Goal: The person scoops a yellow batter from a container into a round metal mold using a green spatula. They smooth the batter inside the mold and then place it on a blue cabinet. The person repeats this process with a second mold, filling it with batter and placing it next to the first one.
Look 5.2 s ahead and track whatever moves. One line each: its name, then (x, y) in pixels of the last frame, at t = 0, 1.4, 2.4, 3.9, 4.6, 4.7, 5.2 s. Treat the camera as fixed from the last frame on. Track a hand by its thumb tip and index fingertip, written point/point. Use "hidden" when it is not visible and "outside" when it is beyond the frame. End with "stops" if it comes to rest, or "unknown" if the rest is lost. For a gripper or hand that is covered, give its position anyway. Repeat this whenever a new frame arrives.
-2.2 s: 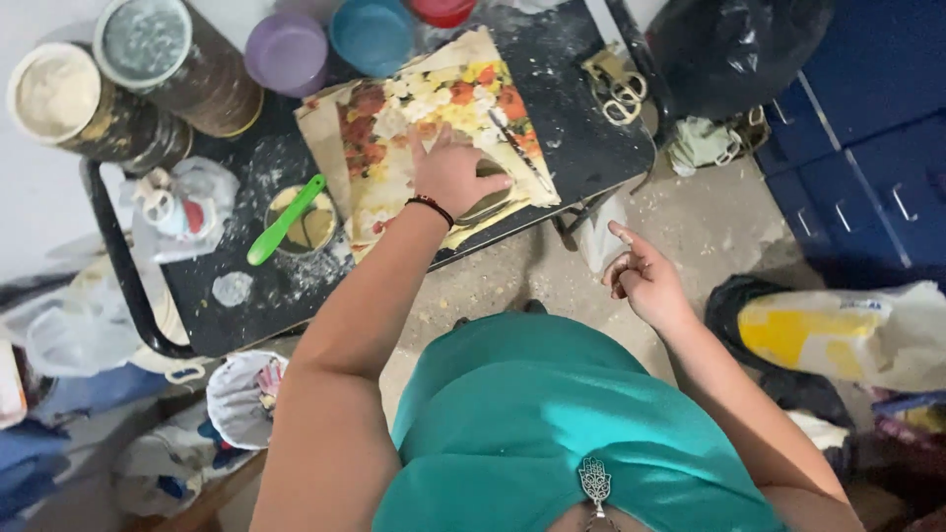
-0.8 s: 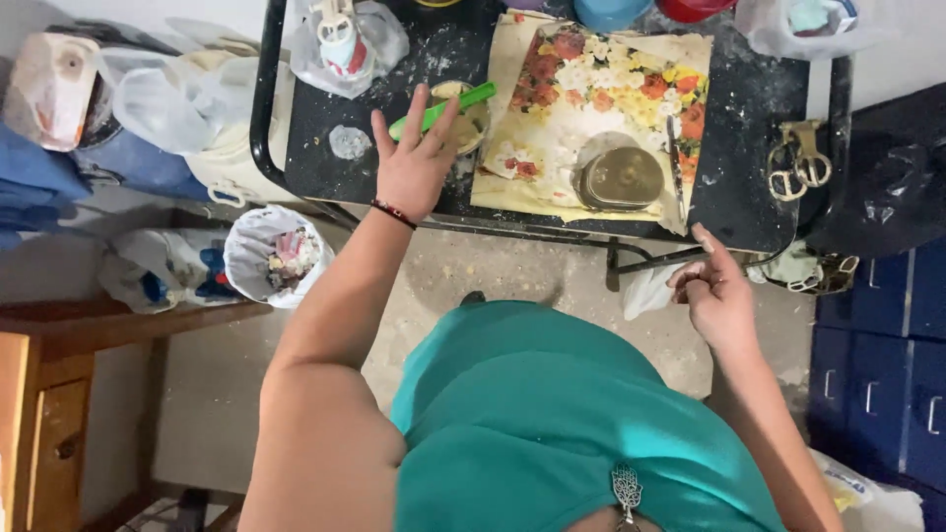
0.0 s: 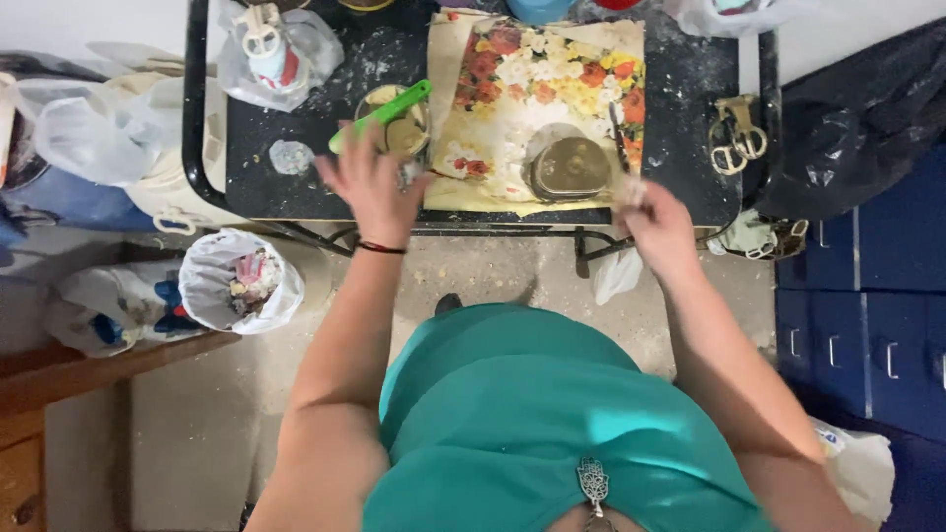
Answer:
left hand: (427, 177)/(407, 155) (519, 161)/(491, 133) (427, 156)/(394, 64) (563, 228)/(596, 193) (407, 156)/(410, 119) (397, 159)/(401, 133) (393, 144)/(396, 106)
right hand: (627, 211)/(617, 186) (565, 164)/(544, 152) (443, 161)/(406, 130) (662, 294)/(669, 246) (647, 275)/(650, 231) (644, 275)/(648, 231) (665, 307)/(677, 266)

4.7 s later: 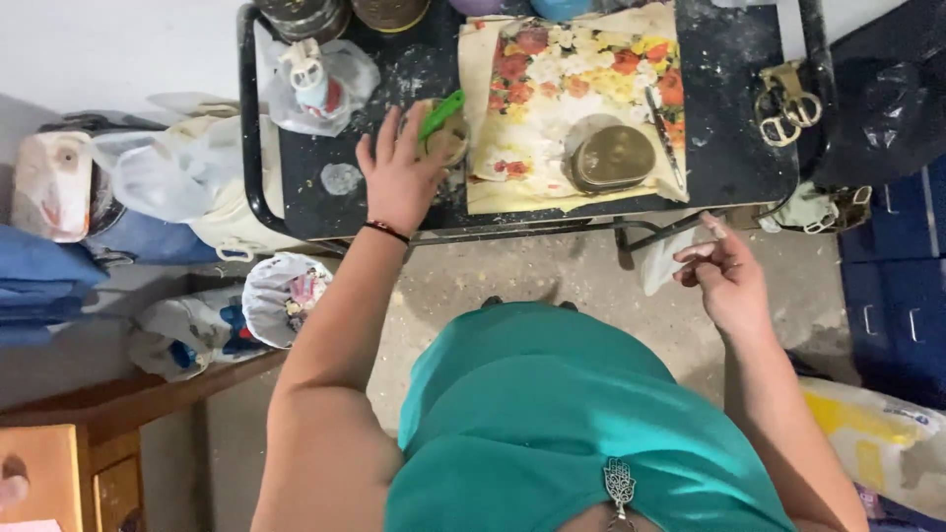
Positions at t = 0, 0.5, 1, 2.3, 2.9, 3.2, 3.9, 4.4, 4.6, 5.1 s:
closed round brass mold: (612, 157) (612, 157) (612, 157) (612, 157) (612, 157) (612, 157) (612, 157) (612, 157) (617, 155) (656, 150)
metal clamp frame: hidden hidden hidden outside outside outside (787, 434) (618, 313) (589, 245) (650, 119)
left hand: (441, 173)/(444, 148) (436, 159)/(437, 123) (565, 191)/(556, 173) outside outside outside (799, 432)/(742, 417) (630, 318)/(579, 308) (615, 254)/(548, 238) (640, 166)/(630, 109)
right hand: (702, 263)/(702, 218) (728, 295)/(737, 252) (936, 407)/outside outside outside outside (822, 394)/(783, 372) (650, 199)/(629, 115) (633, 188)/(615, 99) (654, 185)/(676, 87)

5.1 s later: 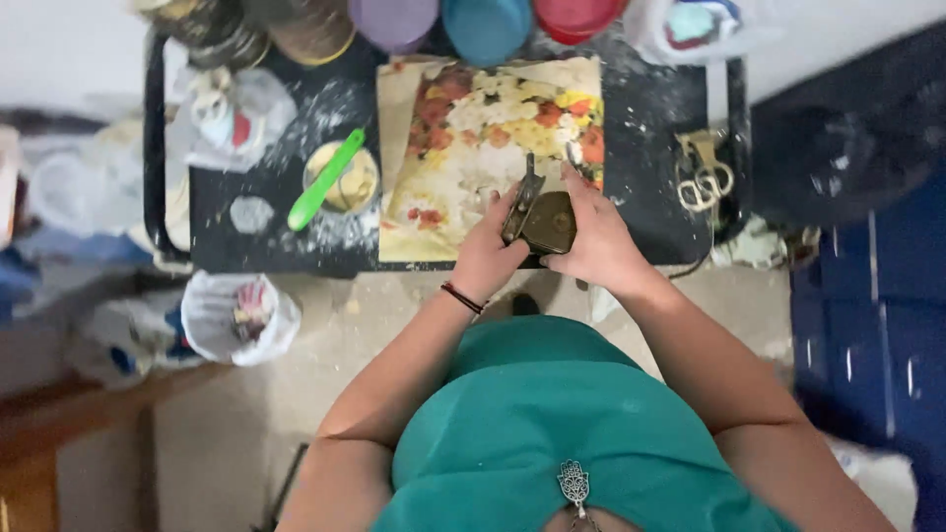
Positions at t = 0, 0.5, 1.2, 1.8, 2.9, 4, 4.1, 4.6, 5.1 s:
closed round brass mold: (547, 222) (537, 225) (542, 224) (521, 220) (534, 231) (532, 215) (531, 213) (509, 205) (508, 214)
metal clamp frame: (522, 202) (535, 213) (537, 215) (524, 220) (526, 229) (530, 199) (527, 198) (508, 204) (532, 210)
left hand: (521, 243)/(517, 180) (526, 265)/(554, 171) (526, 266)/(559, 186) (536, 264)/(554, 184) (528, 268)/(553, 189) (543, 212)/(515, 193) (538, 215)/(518, 193) (538, 244)/(510, 236) (533, 222)/(529, 170)
right hand: (540, 259)/(563, 162) (538, 264)/(555, 164) (541, 262)/(589, 175) (501, 261)/(531, 258) (556, 241)/(554, 209) (567, 190)/(559, 180) (553, 192)/(569, 185) (529, 208)/(539, 195) (536, 202)/(547, 172)

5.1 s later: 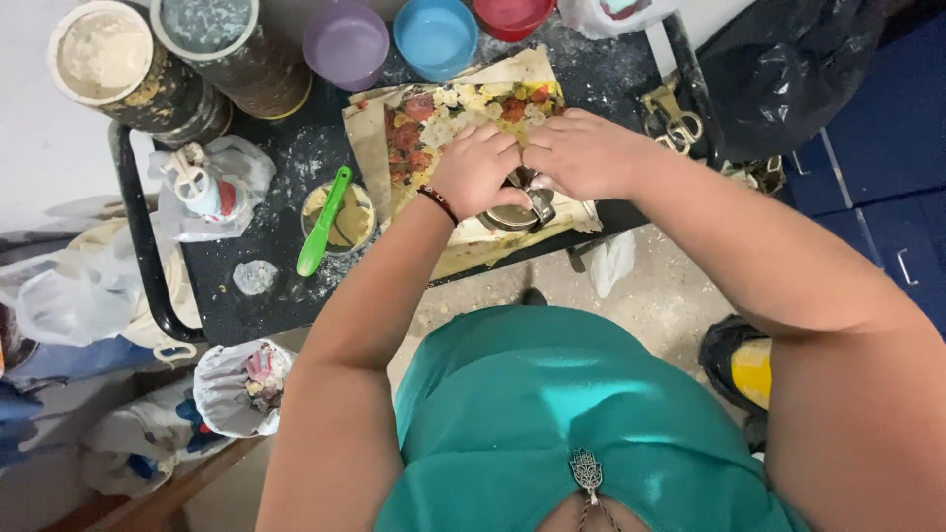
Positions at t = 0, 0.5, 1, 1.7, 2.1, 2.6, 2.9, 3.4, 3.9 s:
closed round brass mold: (514, 202) (515, 199) (507, 200) (456, 232) stops
metal clamp frame: (534, 194) (518, 195) (518, 186) (490, 185) stops
left hand: (533, 208)/(516, 161) (511, 195)/(498, 174) (513, 199)/(487, 162) (365, 252)/(287, 175) (379, 231)/(311, 165) (384, 241)/(310, 168) (387, 245)/(319, 171) (384, 252)/(305, 165) (386, 230)/(314, 161)
right hand: (532, 188)/(534, 158) (528, 191)/(550, 199) (516, 128)/(532, 115) (390, 218)/(367, 225) (442, 243)/(386, 220) (519, 216)/(462, 237) (529, 198)/(502, 245) (407, 242)/(355, 228) (411, 247)/(365, 229)

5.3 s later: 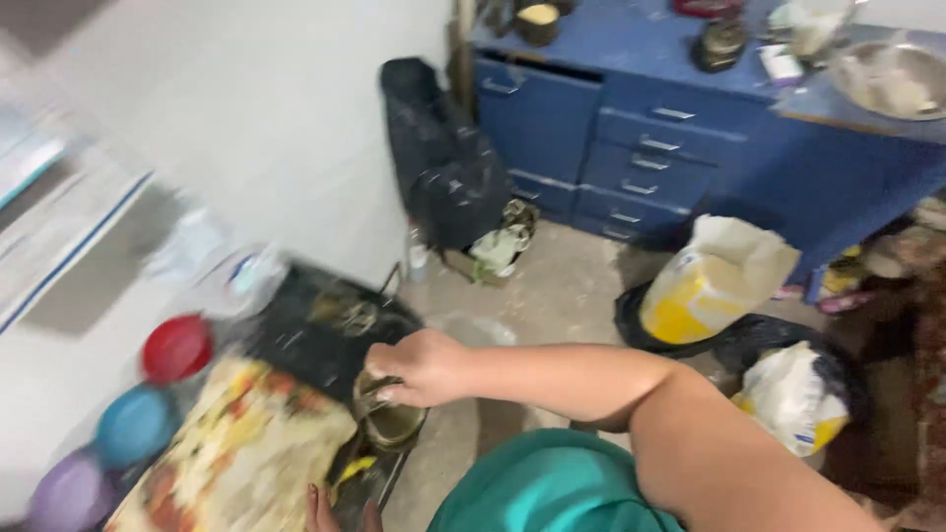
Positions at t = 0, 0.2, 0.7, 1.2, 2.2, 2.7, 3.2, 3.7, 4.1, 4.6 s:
closed round brass mold: (392, 417) (549, 306) (679, 194) (644, 34) outside hidden hidden hidden hidden hidden
metal clamp frame: (375, 392) (535, 292) (674, 182) (652, 21) outside hidden hidden hidden hidden hidden
open round metal mold with yellow filling: (537, 21) (537, 21) (537, 21) (537, 21) (526, 19) (532, 55) (464, 348) (287, 476) (282, 461) (282, 461)
left hand: (368, 494)/(322, 487) (470, 392)/(429, 371) (572, 230)/(552, 204) (537, 112)/(523, 105) (520, 106)/(497, 106) (538, 197)/(507, 195) (608, 468)/(580, 504) outside outside outside
right hand: (381, 399)/(381, 376) (533, 305)/(530, 287) (676, 190)/(688, 174) (659, 24)/(670, 20) (521, 35)/outside (540, 72)/(524, 36) (499, 345)/(434, 348) (318, 471)/(249, 479) outside outside

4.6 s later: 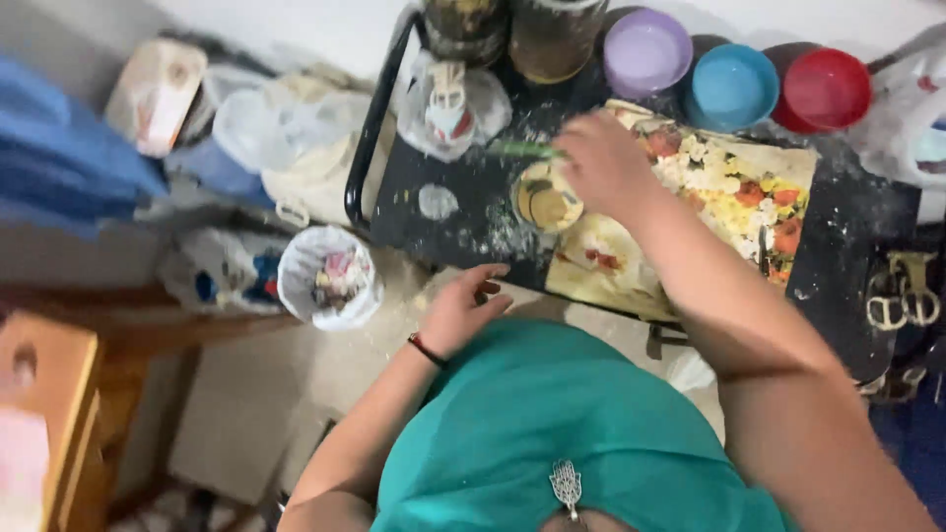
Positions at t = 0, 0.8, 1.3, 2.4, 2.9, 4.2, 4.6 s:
green spatula: (529, 149) (648, 250) hidden (774, 279) (773, 256) (751, 290) (744, 292)
small gray batter bowl: (547, 197) (615, 241) (713, 299) (738, 271) (731, 259) (649, 217) (677, 239)
left hand: (509, 298)/(502, 270) (616, 198)/(633, 193) (703, 303)/(737, 254) (752, 241)/(764, 220) (748, 241)/(752, 215) (628, 176)/(645, 172) (650, 195)/(658, 198)
right hand: (559, 165)/(558, 149) (687, 282)/(695, 274) (790, 310)/(790, 304) (782, 324)/(781, 324) (794, 306)/(794, 290) (779, 320)/(779, 301) (768, 315)/(766, 298)

